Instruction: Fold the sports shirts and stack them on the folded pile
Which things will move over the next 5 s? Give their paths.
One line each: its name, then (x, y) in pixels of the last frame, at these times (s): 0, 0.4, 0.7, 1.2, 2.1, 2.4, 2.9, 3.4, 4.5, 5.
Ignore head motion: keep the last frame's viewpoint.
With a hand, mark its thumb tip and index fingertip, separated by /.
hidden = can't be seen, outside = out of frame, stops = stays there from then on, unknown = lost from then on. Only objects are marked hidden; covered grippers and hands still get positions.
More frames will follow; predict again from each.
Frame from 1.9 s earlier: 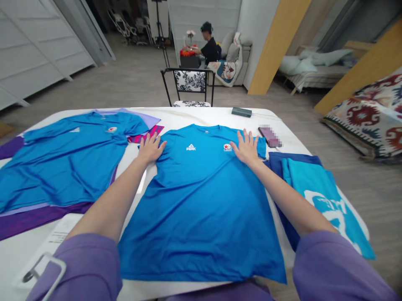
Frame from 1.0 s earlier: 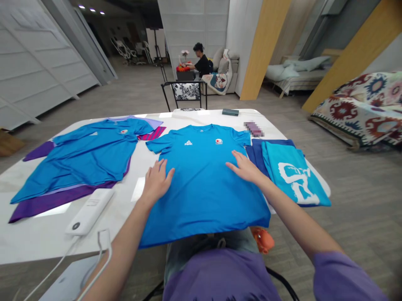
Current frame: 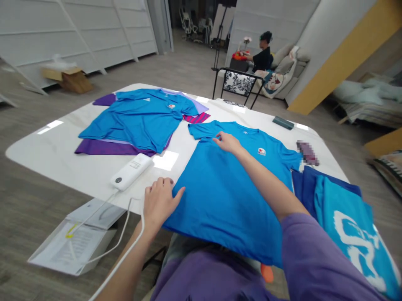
blue sports shirt: (234, 188) (217, 185) (225, 182) (251, 191) (240, 184) (241, 179) (241, 178) (236, 178) (234, 173) (235, 176)
left hand: (183, 188)/(173, 185) (164, 212)/(160, 216) (171, 213)/(172, 213) (243, 246)/(246, 247) (235, 189)/(235, 171) (235, 189)/(235, 169) (258, 226)/(261, 202) (311, 266)/(300, 245) (231, 209)/(235, 202) (230, 229)/(235, 207)
right hand: (212, 139)/(216, 137) (185, 126)/(193, 123) (196, 117)/(198, 117) unknown

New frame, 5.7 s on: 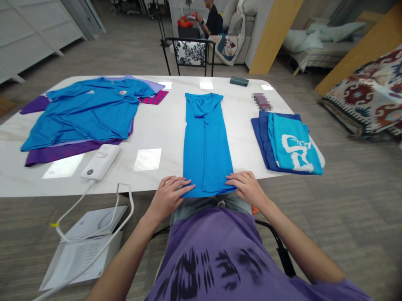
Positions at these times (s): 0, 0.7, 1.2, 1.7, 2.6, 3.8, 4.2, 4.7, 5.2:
blue sports shirt: (207, 144) (206, 131) (206, 140) (206, 137) (323, 142) (289, 134) stops
blue sports shirt: (87, 111) (87, 111) (87, 111) (87, 111) (87, 111) (87, 111) (92, 112) (97, 115) (123, 109)
left hand: (183, 192)/(195, 186) (188, 99)/(186, 100) (194, 115)/(191, 112) (196, 106)/(191, 107) (334, 73)/(316, 79) (130, 133)/(126, 127) (117, 131)/(119, 130) (111, 125)/(112, 121) (138, 119)/(138, 115)
right hand: (235, 188)/(222, 186) (221, 99)/(221, 99) (214, 116)/(218, 110) (218, 109)/(219, 107) (392, 85)/(389, 81) (216, 126)/(215, 121) (155, 104)/(156, 104) (149, 82)/(149, 82) unknown

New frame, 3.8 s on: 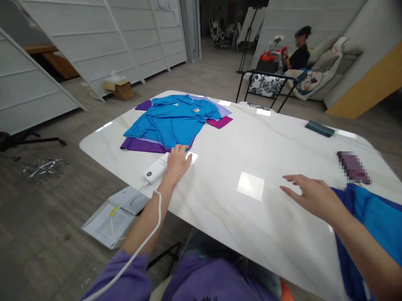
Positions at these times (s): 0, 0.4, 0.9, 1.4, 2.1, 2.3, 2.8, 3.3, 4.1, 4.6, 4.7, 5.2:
blue sports shirt: (173, 120) (166, 117) (170, 120) (190, 128) (248, 180) (249, 184) (249, 184) (246, 189) (252, 186) (248, 189) (243, 185) (244, 181)
left hand: (191, 155)/(190, 149) (182, 148)/(183, 147) (181, 143)/(182, 140) (206, 157)/(210, 154) (306, 239)/(311, 226) (240, 190)/(242, 179) (204, 208)/(205, 189) (235, 134)/(234, 128) (237, 137)/(229, 126) (188, 194)/(183, 195) (186, 197)/(182, 202) (194, 193)/(192, 197)
right hand: (283, 188)/(281, 181) (219, 132)/(220, 131) (221, 110)/(221, 109) unknown

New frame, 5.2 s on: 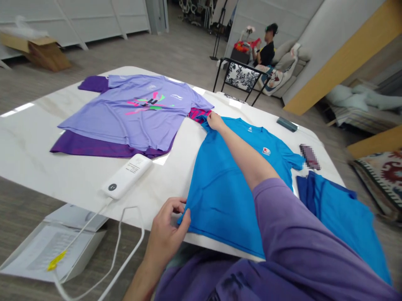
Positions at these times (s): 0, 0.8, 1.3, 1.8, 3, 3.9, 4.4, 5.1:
blue sports shirt: (232, 180) (258, 190) (260, 191) (251, 192) (251, 183) (252, 184) (254, 183) (259, 207)
left hand: (186, 210)/(183, 215) (247, 225)/(251, 205) (244, 230)/(250, 205) (312, 273)/(315, 258) (265, 242)/(272, 240) (249, 236)/(263, 218) (254, 239)/(266, 221) (214, 260)/(231, 259)
right hand: (210, 116)/(209, 117) (257, 140)/(257, 133) (258, 142)/(263, 137) (305, 157)/(310, 156) (264, 122)/(264, 121) (242, 144)/(241, 139) (262, 140)/(263, 133) (279, 278)/(261, 268)

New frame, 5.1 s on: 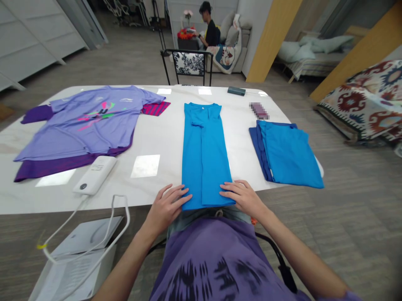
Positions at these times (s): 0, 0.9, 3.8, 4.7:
blue sports shirt: (205, 155) (208, 150) (288, 143) (288, 143)
left hand: (179, 202)/(192, 197) (186, 118)/(187, 124) (135, 141)/(131, 137) (99, 127)/(102, 129)
right hand: (234, 197)/(218, 195) (224, 117)/(222, 120) unknown

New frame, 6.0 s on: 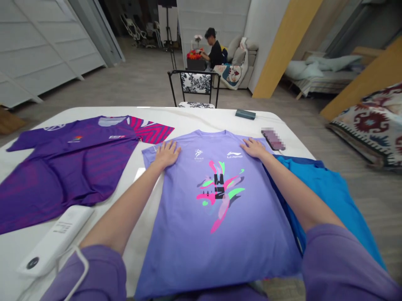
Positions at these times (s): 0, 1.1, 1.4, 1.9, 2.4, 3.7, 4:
lavender printed sports shirt: (217, 201) (204, 186) (196, 193) (179, 191) (210, 182) (211, 189) (214, 189)
left hand: (181, 146)/(178, 141) (165, 221)/(157, 201) (133, 248)/(121, 242) (128, 249)/(125, 251) (168, 259)/(171, 259) (189, 241)/(184, 209) (199, 240)/(201, 212)

